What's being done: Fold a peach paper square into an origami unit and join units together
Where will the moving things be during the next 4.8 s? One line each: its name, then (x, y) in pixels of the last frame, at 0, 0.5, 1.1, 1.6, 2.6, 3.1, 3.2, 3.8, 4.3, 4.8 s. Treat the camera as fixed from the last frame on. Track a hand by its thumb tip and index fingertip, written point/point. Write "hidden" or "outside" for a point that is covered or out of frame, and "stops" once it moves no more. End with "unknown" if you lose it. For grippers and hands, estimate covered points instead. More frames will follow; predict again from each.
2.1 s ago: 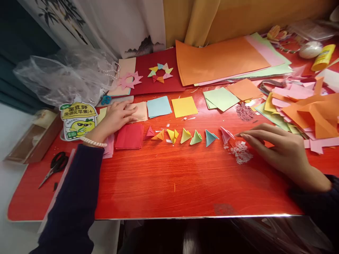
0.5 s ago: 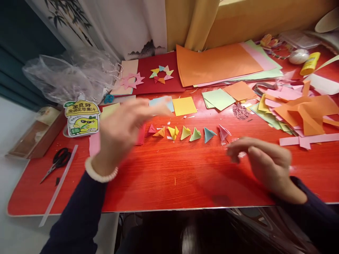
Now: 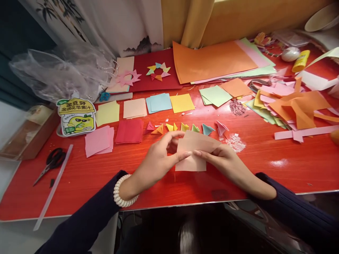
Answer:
peach paper square: (191, 157) (192, 158) (194, 160) (193, 169) (185, 165) (175, 154) (172, 157) (179, 164) (181, 163) (183, 163)
peach paper square: (198, 142) (165, 120) (130, 101) (134, 108) stops
left hand: (189, 152)/(185, 136) (156, 121)/(153, 122) (123, 98)/(119, 97) (176, 181)/(187, 173) (183, 166)/(186, 161) (175, 150)/(176, 150) (174, 151)/(175, 151) (178, 176)/(170, 174) (175, 169)/(175, 162) (170, 167)/(184, 159)
right hand: (196, 152)/(196, 161) (203, 150)/(193, 146) (197, 155)/(203, 167) (194, 163)/(207, 169) (203, 195)/(187, 189) (193, 190)/(180, 172) (194, 187)/(181, 169) (192, 169)/(188, 171) (194, 165)/(190, 161) (202, 170)/(188, 159)

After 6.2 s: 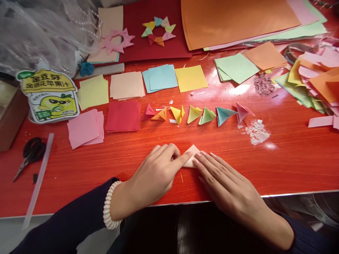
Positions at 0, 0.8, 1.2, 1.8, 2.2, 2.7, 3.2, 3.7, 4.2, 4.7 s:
peach paper square: (192, 157) (192, 159) (189, 162) (187, 162) (185, 163) (195, 156) (191, 159) (192, 152) (189, 148) (187, 145)
left hand: (175, 161)/(195, 151) (186, 182)/(187, 170) (165, 183)/(177, 171) (171, 191)/(175, 175) (161, 191)/(168, 176) (187, 171)/(181, 148) (175, 154)/(189, 157) (182, 170)/(187, 160) (176, 163)/(184, 153) (176, 164)/(188, 157)
right hand: (209, 179)/(196, 163) (206, 185)/(197, 164) (224, 184)/(211, 168) (209, 192)/(193, 176) (220, 186)/(203, 172) (216, 174)/(212, 153) (218, 178)/(200, 166) (209, 168)/(197, 165) (199, 150)/(197, 154) (198, 142)/(194, 140)

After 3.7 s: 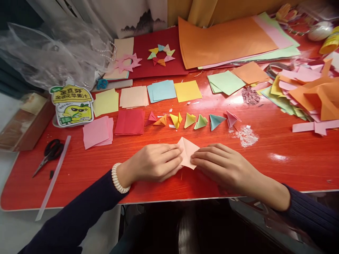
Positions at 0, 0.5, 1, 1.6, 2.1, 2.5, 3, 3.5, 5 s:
peach paper square: (188, 152) (185, 149) (183, 147) (184, 146) (184, 146) (185, 146) (184, 146) (185, 146) (191, 157)
left hand: (179, 168)/(183, 160) (174, 161)/(181, 153) (174, 162)/(184, 156) (173, 159)/(182, 152) (174, 158)/(182, 150) (174, 158)/(182, 150) (176, 158)/(181, 151) (180, 166)/(186, 156) (181, 155)/(184, 162)
right hand: (202, 166)/(192, 163) (194, 151)/(193, 154) (193, 144)/(190, 143) (193, 143)/(188, 137) (192, 142)/(189, 136) (193, 144)/(190, 134) (196, 171)/(187, 160) (199, 168)/(193, 153) (220, 178)/(205, 169)

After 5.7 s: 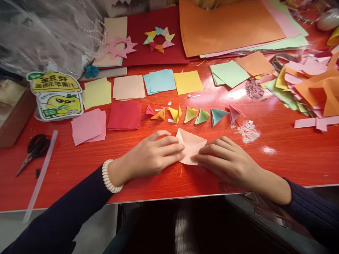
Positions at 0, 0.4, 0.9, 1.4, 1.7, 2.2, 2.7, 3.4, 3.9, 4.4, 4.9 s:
peach paper square: (190, 147) (184, 145) (183, 143) (183, 143) (183, 142) (187, 144) (186, 148) (190, 149) (188, 149) (185, 147) (185, 146)
left hand: (176, 156)/(186, 156) (173, 159)/(181, 157) (176, 161)/(187, 157) (177, 162)/(187, 157) (177, 163)/(188, 158) (176, 165)/(186, 161) (173, 157)/(182, 158) (177, 164)/(182, 161) (170, 163)/(182, 163) (169, 164)/(187, 162) (175, 168)/(186, 162)
right hand: (203, 161)/(194, 160) (194, 152)/(192, 155) (193, 150)/(194, 150) (192, 150)/(193, 148) (191, 149)/(192, 147) (201, 150)/(201, 144) (214, 173)/(198, 163) (205, 170)/(190, 172) (201, 166)/(192, 165) (194, 156)/(193, 158) (197, 157)/(195, 154)

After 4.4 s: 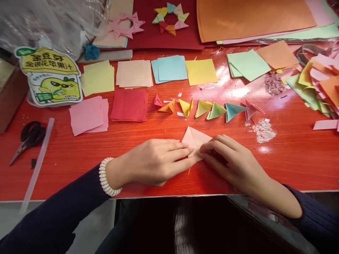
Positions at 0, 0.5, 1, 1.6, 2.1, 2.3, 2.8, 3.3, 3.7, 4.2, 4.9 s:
peach paper square: (195, 143) (195, 143) (198, 144) (203, 162) (202, 159) (202, 156) (199, 153) (199, 153) (199, 153) (201, 153) (200, 168)
left hand: (178, 161)/(197, 160) (185, 166)/(195, 160) (185, 165)/(194, 161) (189, 164)/(185, 156) (187, 162)/(193, 159) (187, 162)/(193, 158) (183, 171)/(195, 166) (183, 170)/(195, 165) (184, 170)/(196, 165) (183, 172)/(192, 166) (187, 167)/(192, 164)
right hand: (204, 154)/(203, 155) (207, 155)/(205, 152) (222, 170)/(211, 155) (221, 191)/(202, 181) (224, 177)/(205, 170) (212, 169)/(202, 166) (204, 160)/(204, 164) (202, 160)/(205, 164) (207, 163)/(207, 158) (222, 171)/(211, 159) (213, 190)/(204, 177)

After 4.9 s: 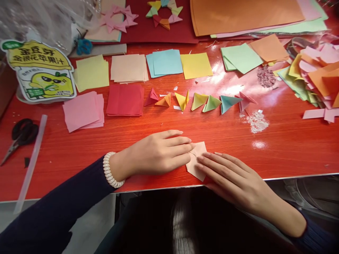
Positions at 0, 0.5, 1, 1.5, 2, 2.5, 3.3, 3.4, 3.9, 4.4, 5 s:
peach paper square: (197, 159) (197, 164) (197, 161) (197, 161) (196, 160) (193, 143) (188, 131) (188, 129) stops
left hand: (184, 158)/(189, 156) (185, 168)/(194, 162) (184, 176)/(199, 169) (182, 178)/(200, 170) (183, 179)/(201, 170) (181, 157)/(195, 148) (178, 144)/(182, 138) (179, 141)/(182, 137) (183, 128)/(177, 132) (185, 125)/(177, 125) (182, 127)/(183, 121)
right hand: (210, 180)/(201, 167) (211, 189)/(199, 180) (204, 169)/(200, 168) (204, 173)/(203, 169) (214, 180)/(203, 172) (208, 150)/(198, 139) (201, 141)/(194, 137) (201, 135)/(194, 134) (192, 125)/(192, 126) (191, 124)/(193, 123) (202, 147)/(190, 136)

